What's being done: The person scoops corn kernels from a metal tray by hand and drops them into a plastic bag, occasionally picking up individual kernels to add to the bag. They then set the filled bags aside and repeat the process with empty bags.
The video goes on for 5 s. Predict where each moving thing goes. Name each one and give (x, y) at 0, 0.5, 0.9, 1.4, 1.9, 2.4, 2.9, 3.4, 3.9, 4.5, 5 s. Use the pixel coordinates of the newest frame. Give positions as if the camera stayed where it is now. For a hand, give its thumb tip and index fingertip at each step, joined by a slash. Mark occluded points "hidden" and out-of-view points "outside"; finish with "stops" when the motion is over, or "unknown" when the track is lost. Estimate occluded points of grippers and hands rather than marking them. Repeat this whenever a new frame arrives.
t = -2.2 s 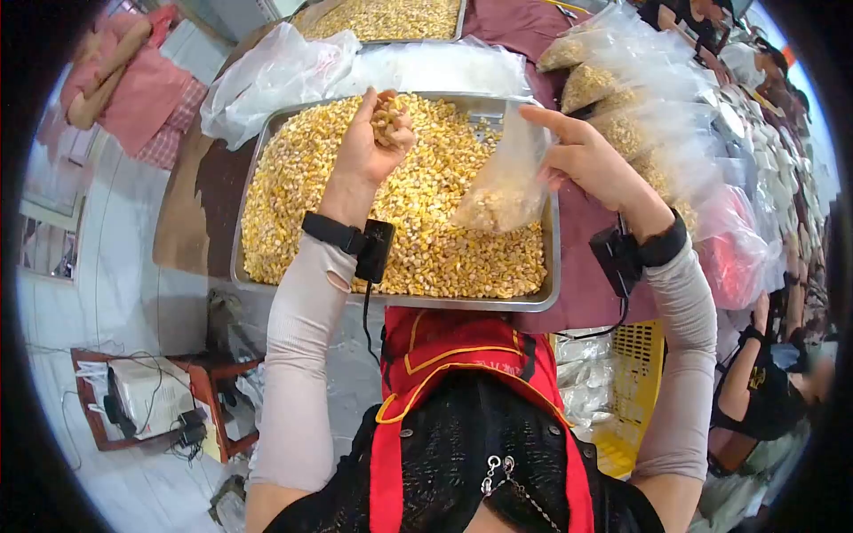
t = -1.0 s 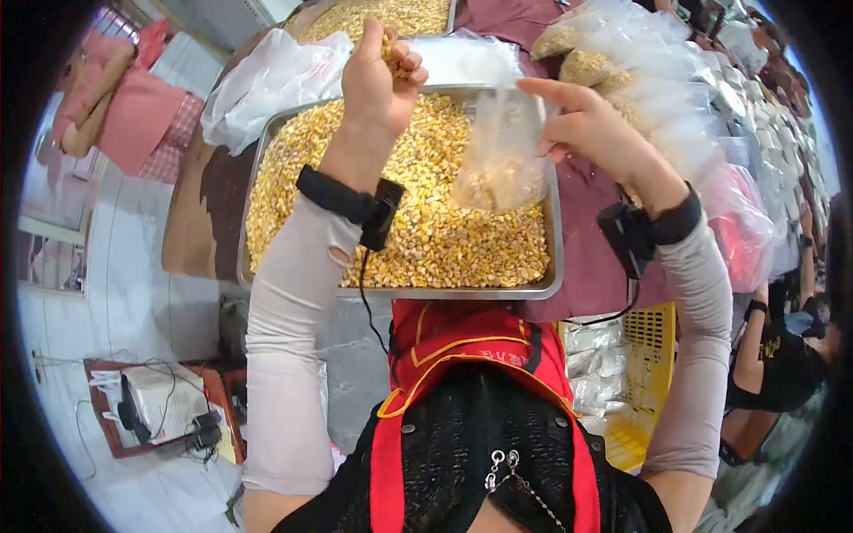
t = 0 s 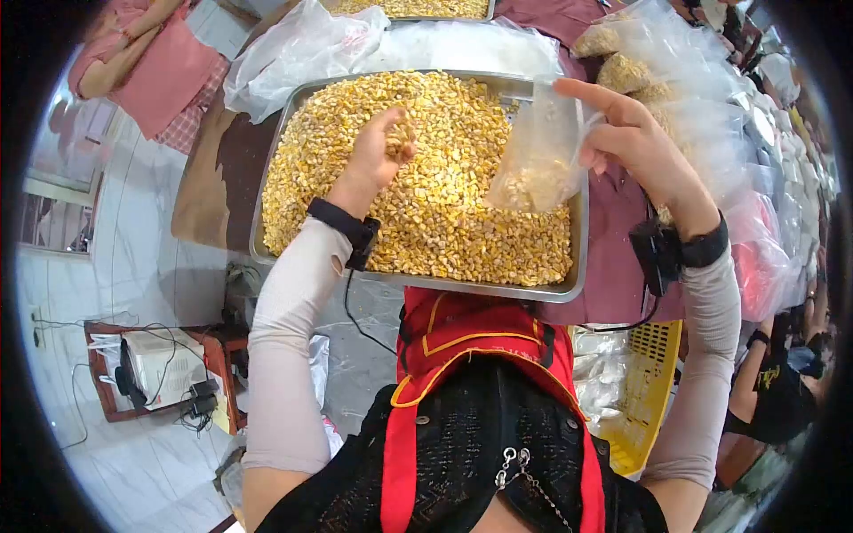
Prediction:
clear plastic bag with corn kernels: (540, 157) (538, 163) (547, 170) (557, 177) (545, 196) (544, 208) (559, 209) (562, 179) (587, 140) (595, 118) (664, 114)
left hand: (394, 107)/(403, 116) outside/(488, 11) (541, 12)/(541, 35) (452, 79)/(454, 90) (460, 229)/(465, 192) (462, 220)/(467, 185) (459, 221)/(466, 184) (473, 192)/(480, 185) (497, 166)/(511, 146) (502, 172)/(513, 165) (486, 118)/(499, 111)
right hand: (594, 139)/(558, 91) (558, 142)/(528, 92) (578, 143)/(550, 100) (610, 162)/(586, 116) (598, 168)/(583, 122) (593, 176)/(577, 133) (588, 186)/(574, 169) (586, 138)/(557, 122) (613, 120)/(579, 87) (636, 112)/(607, 67) (711, 106)/(693, 68)

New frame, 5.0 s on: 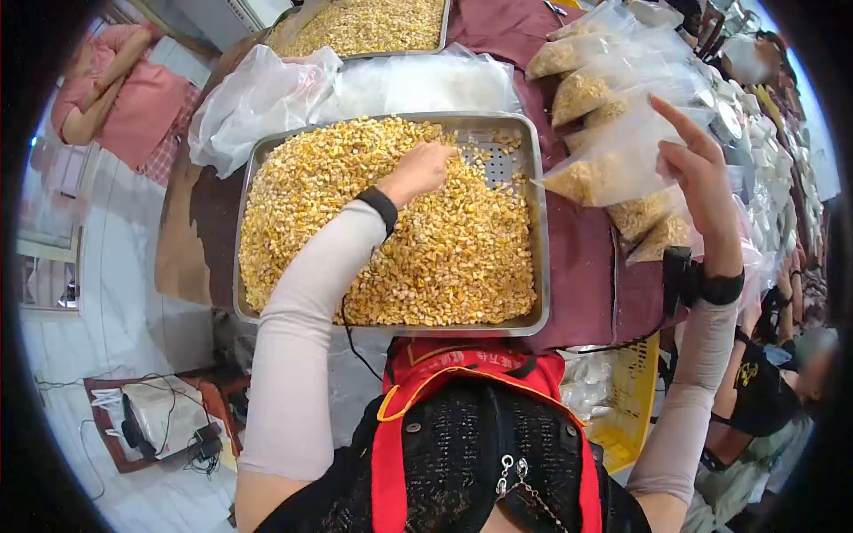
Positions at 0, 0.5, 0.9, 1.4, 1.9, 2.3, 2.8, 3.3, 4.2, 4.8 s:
clear plastic bag with corn kernels: (616, 163) (662, 201) (657, 198) (565, 200) (498, 196) (515, 211) (514, 197) (502, 212) (526, 215) (526, 213)
left hand: (442, 164)/(454, 154) (449, 137)/(444, 128) (498, 155)/(490, 136) (478, 195)/(474, 189) (377, 123)/(383, 117) (432, 145)/(431, 155) (425, 110)/(440, 132) (422, 68)/(425, 79) (466, 185)/(467, 172) (498, 224)/(501, 215)
right hand: (667, 151)/(650, 107) (707, 200)/(693, 152) (708, 197)/(696, 145) (619, 191)/(591, 119) (534, 180)/(505, 128) (543, 208)/(513, 167) (543, 180)/(515, 149) (528, 194)/(490, 158) (551, 206)/(527, 175) (568, 204)/(540, 171)

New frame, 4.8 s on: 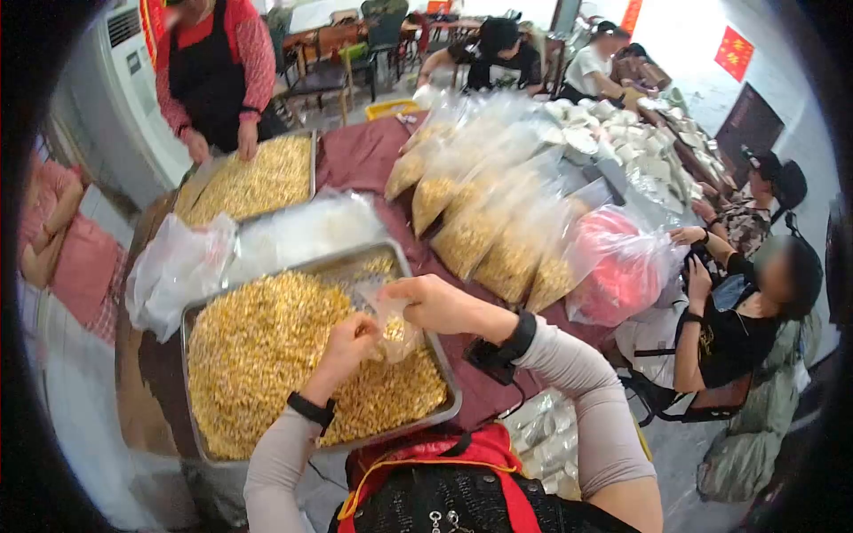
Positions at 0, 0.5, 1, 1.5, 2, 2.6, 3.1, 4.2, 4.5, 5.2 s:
clear plastic bag with corn kernels: (392, 324) (374, 296) (372, 292) (357, 315) (359, 330) (391, 319) (397, 327) (375, 310) (375, 316) (346, 334)
left hand: (378, 339)/(379, 331) (370, 344)/(357, 324) (341, 338)/(338, 337) (268, 261)/(274, 255) (319, 250)/(327, 249) (362, 308)/(363, 306) (369, 348)/(370, 339) (339, 329)/(339, 328) (342, 331)/(346, 332) (264, 244)/(281, 249)
right hand: (413, 306)/(385, 290) (406, 272)/(383, 252) (393, 260)/(373, 241) (370, 293)/(350, 261) (374, 311)/(345, 275) (416, 319)/(393, 278) (415, 310)/(389, 267) (393, 296)/(372, 260) (394, 305)/(370, 265) (357, 327)/(339, 291)

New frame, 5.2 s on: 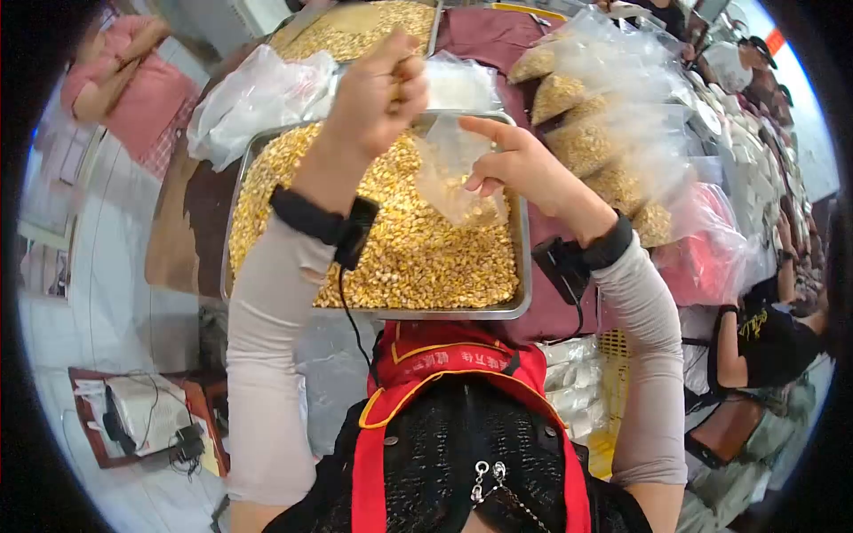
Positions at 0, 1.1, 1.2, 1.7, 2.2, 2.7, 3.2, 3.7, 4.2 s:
clear plastic bag with corn kernels: (456, 173) (486, 164) (487, 161) (510, 154) (478, 163) (482, 187) (489, 172) (477, 165) (464, 186)
left hand: (404, 33)/(421, 47) (425, 219)/(416, 216) (414, 193)/(405, 192) (448, 183)/(451, 175) (422, 239)/(423, 230) (424, 248)/(421, 233) (392, 173)/(399, 177) (373, 127)/(387, 131) (472, 58)/(475, 71)
right hand: (476, 166)/(462, 125) (527, 138)/(511, 108) (529, 135)/(513, 106) (532, 137)/(518, 104) (503, 147)/(488, 108) (505, 179)/(486, 131) (513, 153)/(498, 110) (502, 151)/(493, 117) (480, 163)/(465, 126)

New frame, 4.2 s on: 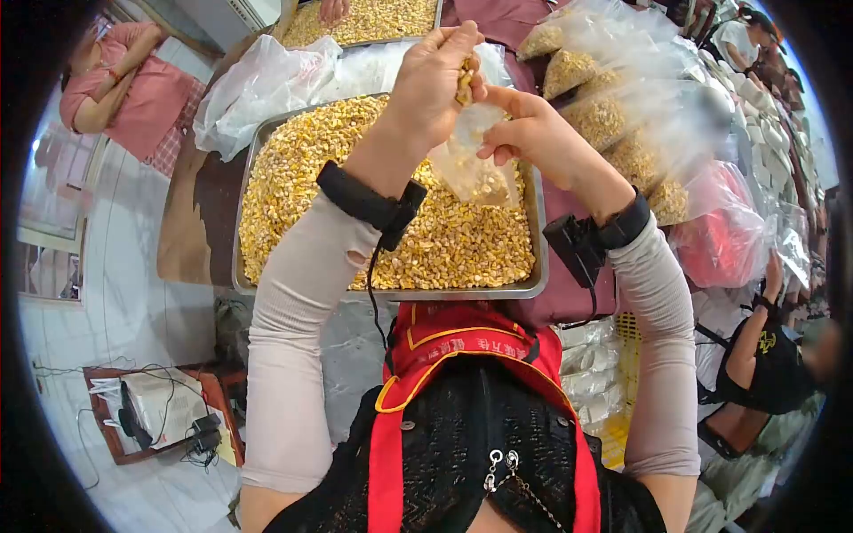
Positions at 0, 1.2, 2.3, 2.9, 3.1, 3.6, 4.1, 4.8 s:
clear plastic bag with corn kernels: (473, 160) (480, 151) (485, 162) (480, 174) (481, 166) (490, 138) (483, 149) (476, 163)
left hand: (473, 27)/(477, 40) (405, 198)/(403, 194) (381, 128)/(395, 125) (457, 17)/(475, 48) (475, 34)/(480, 70) (411, 136)/(407, 139) (405, 152)/(407, 157) (467, 22)/(489, 35)
right hand: (489, 135)/(472, 98) (521, 118)/(504, 86) (520, 141)/(500, 105) (498, 148)/(481, 105) (505, 143)/(487, 105) (533, 117)/(518, 84) (520, 123)/(503, 90) (501, 146)/(482, 104)

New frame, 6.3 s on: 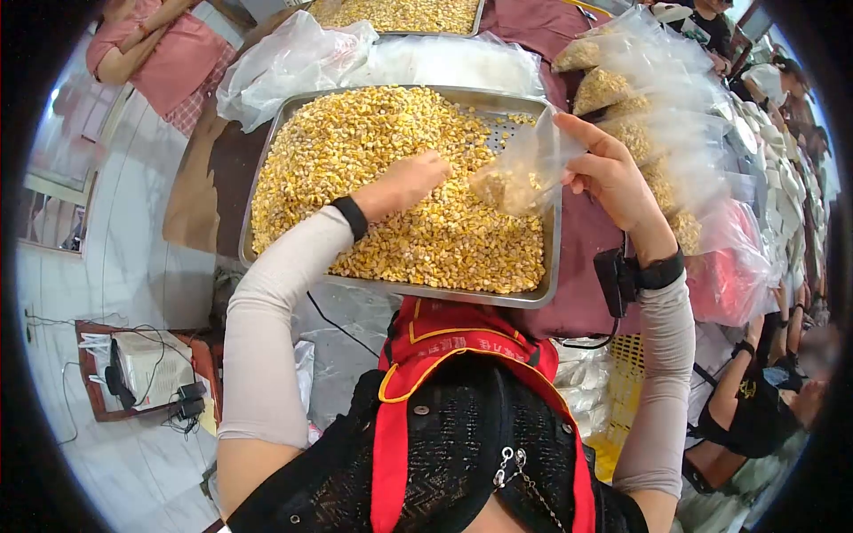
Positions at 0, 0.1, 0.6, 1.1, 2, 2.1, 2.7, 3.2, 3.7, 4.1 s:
clear plastic bag with corn kernels: (524, 171) (523, 170) (503, 167) (512, 172) (518, 170) (519, 169) (514, 172) (529, 165) (535, 173) (541, 192)
left hand: (443, 183)/(444, 174) (431, 145)/(431, 150) (471, 15)/(491, 33) (530, 68)/(531, 82) (439, 167)/(436, 166) (429, 158)/(429, 166) (486, 31)/(510, 43) (521, 53)/(533, 66) (512, 172)/(518, 164) (497, 183)/(507, 187)
right hand: (572, 163)/(556, 125) (568, 162)/(553, 121) (529, 151)/(511, 110) (546, 160)/(531, 118) (561, 167)/(541, 128) (561, 169)/(541, 130) (546, 175)/(532, 128) (557, 176)/(545, 127) (560, 177)/(545, 124) (613, 193)/(605, 140)

